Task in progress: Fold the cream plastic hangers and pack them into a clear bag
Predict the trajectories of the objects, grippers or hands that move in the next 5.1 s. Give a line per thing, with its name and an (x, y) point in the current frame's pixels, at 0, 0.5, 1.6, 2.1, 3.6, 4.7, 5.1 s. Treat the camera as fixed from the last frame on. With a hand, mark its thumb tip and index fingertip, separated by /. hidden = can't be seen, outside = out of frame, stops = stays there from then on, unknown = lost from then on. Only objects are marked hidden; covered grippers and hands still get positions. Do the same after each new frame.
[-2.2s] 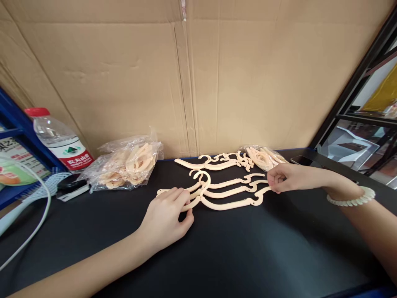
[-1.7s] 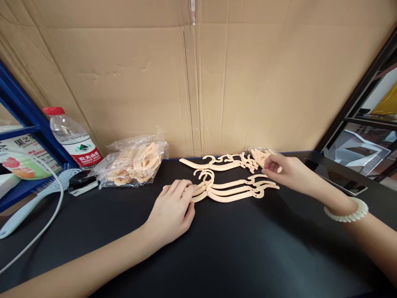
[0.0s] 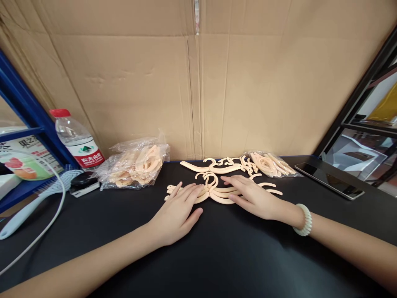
left hand: (199, 208)/(206, 189) (194, 204)/(207, 194) (194, 199)/(201, 189) (194, 202)/(201, 191) (192, 197)/(198, 194) (187, 196)/(189, 199) (187, 196)/(189, 199)
right hand: (231, 195)/(221, 181) (213, 191)/(207, 184) (254, 198)/(246, 187) (261, 198)/(260, 191) (265, 176)/(259, 179) (263, 170)/(262, 173) (263, 169)/(262, 174)

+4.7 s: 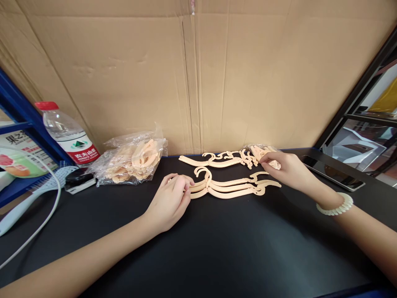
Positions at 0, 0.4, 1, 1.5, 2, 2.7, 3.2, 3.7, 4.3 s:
left hand: (185, 191)/(187, 194) (185, 191)/(187, 194) (187, 190)/(187, 194) (187, 190)/(187, 194) (185, 190)/(187, 195) (183, 183)/(184, 188) (183, 169)/(194, 165) (190, 166)/(196, 165) (194, 162)/(194, 165)
right hand: (263, 163)/(262, 166) (263, 163)/(262, 167) (262, 163)/(262, 168) (262, 163)/(261, 168) (262, 164)/(261, 169) (260, 166)/(259, 170) (257, 156)/(255, 160) (249, 159)/(249, 160) (250, 152)/(254, 157)

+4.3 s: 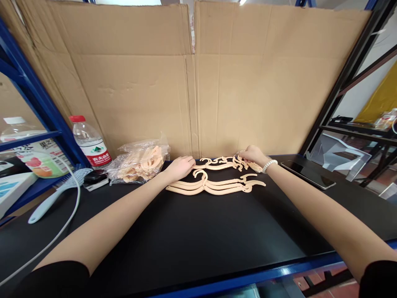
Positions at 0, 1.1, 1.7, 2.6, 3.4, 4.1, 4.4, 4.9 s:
cream plastic hanger: (206, 166) (203, 176) (203, 179) (203, 182) (204, 182) (204, 179) (204, 178) (208, 175)
cream hanger end piece: (239, 155) (249, 157) (244, 168) (243, 168) (246, 169) (249, 169) (250, 167) (247, 168)
left hand: (193, 166)/(193, 168) (186, 185)/(189, 184) (186, 188)/(190, 186) (187, 189)/(191, 188) (187, 189)/(192, 186) (188, 189)/(192, 186) (188, 188)/(193, 185) (185, 185)/(188, 179)
right hand: (241, 157)/(244, 161) (241, 168)/(244, 170) (240, 175)/(242, 180) (236, 181)/(238, 183) (235, 182)/(240, 184) (236, 178)/(240, 181) (234, 182)/(235, 179) (254, 165)/(255, 164)

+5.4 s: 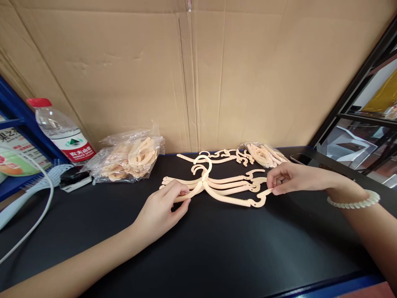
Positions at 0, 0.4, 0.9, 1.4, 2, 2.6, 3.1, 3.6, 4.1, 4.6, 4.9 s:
cream hanger end piece: (264, 195) (266, 196) (261, 187) (259, 182) stops
left hand: (185, 197)/(188, 195) (187, 202)/(189, 204) (186, 197)/(189, 199) (179, 194)/(189, 193) (180, 192)/(188, 192) (178, 193)/(186, 191) (179, 193)/(187, 192) (180, 192)/(187, 193) (182, 194)/(177, 206) (181, 195)/(180, 204) (181, 195)/(181, 201)
right hand: (272, 194)/(274, 194) (272, 196)/(276, 195) (266, 188)/(271, 187) (263, 182)/(268, 182) (262, 179)/(267, 180) (263, 179)/(267, 180) (265, 170)/(267, 173) (267, 160)/(268, 165) stops

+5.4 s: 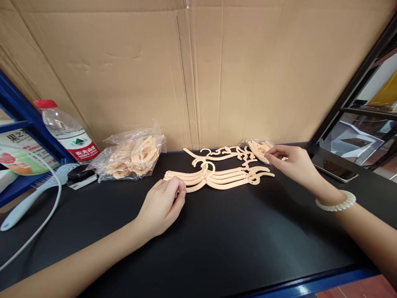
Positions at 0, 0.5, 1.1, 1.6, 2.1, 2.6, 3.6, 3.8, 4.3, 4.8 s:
cream hanger end piece: hidden hidden hidden hidden hidden hidden hidden (224, 149) (225, 148) (238, 129)
left hand: (181, 190)/(181, 197) (181, 190)/(181, 195) (181, 189)/(181, 195) (182, 189)/(180, 195) (180, 189)/(180, 194) (180, 192)/(183, 193) (192, 160)/(198, 159) (193, 158)/(197, 158) (196, 155)/(195, 159) (195, 149)/(194, 151)
right hand: (268, 156)/(268, 161) (267, 156)/(268, 162) (266, 156)/(268, 163) (266, 157)/(267, 162) (266, 157)/(267, 163) (267, 156)/(267, 162) (231, 151)/(228, 152) (226, 153)/(222, 153) (227, 147)/(225, 150) (240, 126)/(238, 130)

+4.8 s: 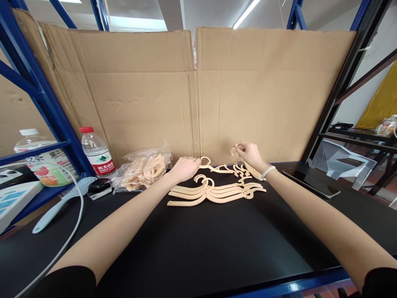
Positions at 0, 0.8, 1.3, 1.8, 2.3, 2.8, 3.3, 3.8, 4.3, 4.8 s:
cream plastic hanger: (209, 167) (206, 168) (204, 187) stops
cream hanger end piece: (234, 150) (238, 158) (239, 158) (251, 160) (250, 173) (246, 178) (244, 179) (243, 178) (245, 176) (249, 174)
left hand: (198, 166)/(197, 168) (195, 175)/(193, 175) (192, 193)/(192, 192) (192, 198)/(192, 194) stops
right hand: (236, 147)/(234, 150) (246, 158)/(243, 160) (238, 171)/(243, 171) (244, 173)/(244, 174) (241, 182)/(243, 184) (240, 187)/(240, 190) (237, 189)/(240, 191) (238, 191)/(239, 193) (236, 191)/(238, 192) (236, 186)/(239, 188)

